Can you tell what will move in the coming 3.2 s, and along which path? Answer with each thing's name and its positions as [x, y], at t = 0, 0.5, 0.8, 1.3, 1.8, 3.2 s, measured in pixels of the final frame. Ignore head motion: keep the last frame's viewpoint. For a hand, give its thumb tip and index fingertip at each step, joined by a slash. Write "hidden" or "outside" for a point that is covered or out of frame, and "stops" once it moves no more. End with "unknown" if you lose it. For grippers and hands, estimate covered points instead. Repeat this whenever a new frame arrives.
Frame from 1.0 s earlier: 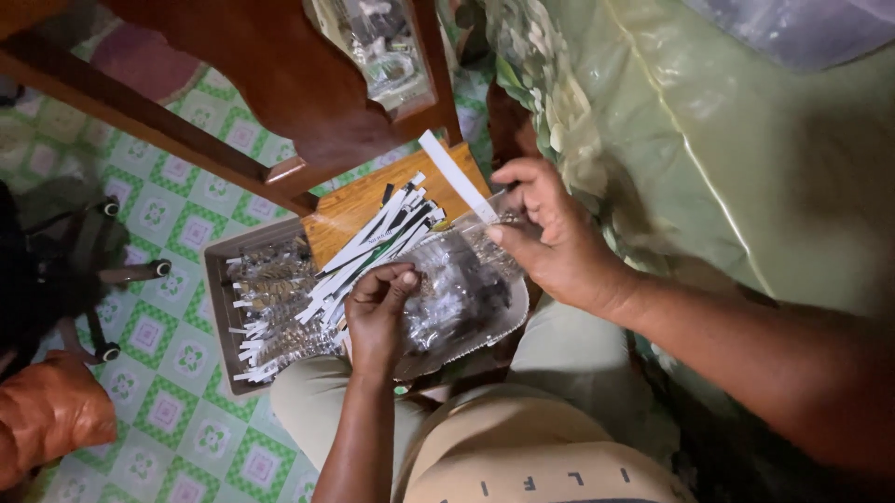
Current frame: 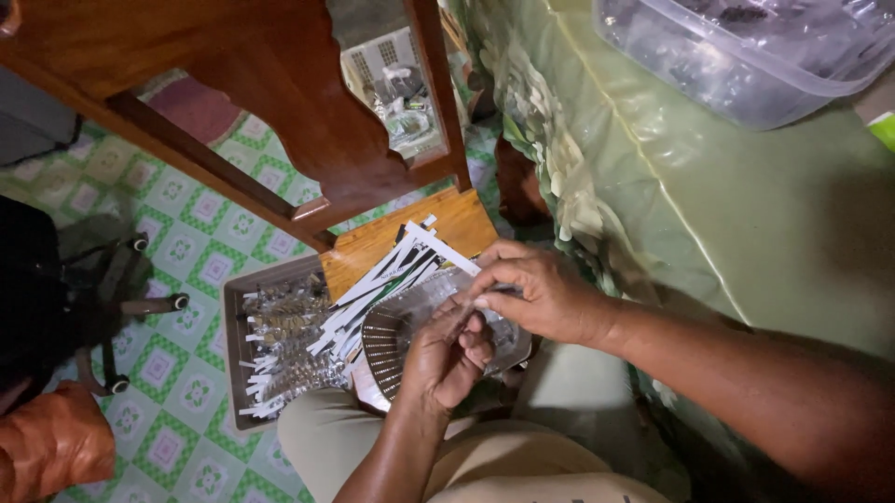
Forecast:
white card strip: [446, 251] [465, 218] [469, 216] [449, 238] [426, 288] [403, 319]
small clear plastic sleeve: [463, 302] [462, 272] [460, 270] [451, 298] [439, 345] [439, 354]
left hand: [468, 303]/[475, 296] [428, 325]/[404, 266] [467, 330]/[428, 261] [435, 330]/[425, 302] [434, 374]/[426, 371] [417, 369]/[417, 369]
right hand: [481, 299]/[472, 293] [485, 272]/[487, 271] [486, 270]/[488, 268] [476, 290]/[477, 288] [461, 342]/[462, 340] [460, 342]/[433, 322]

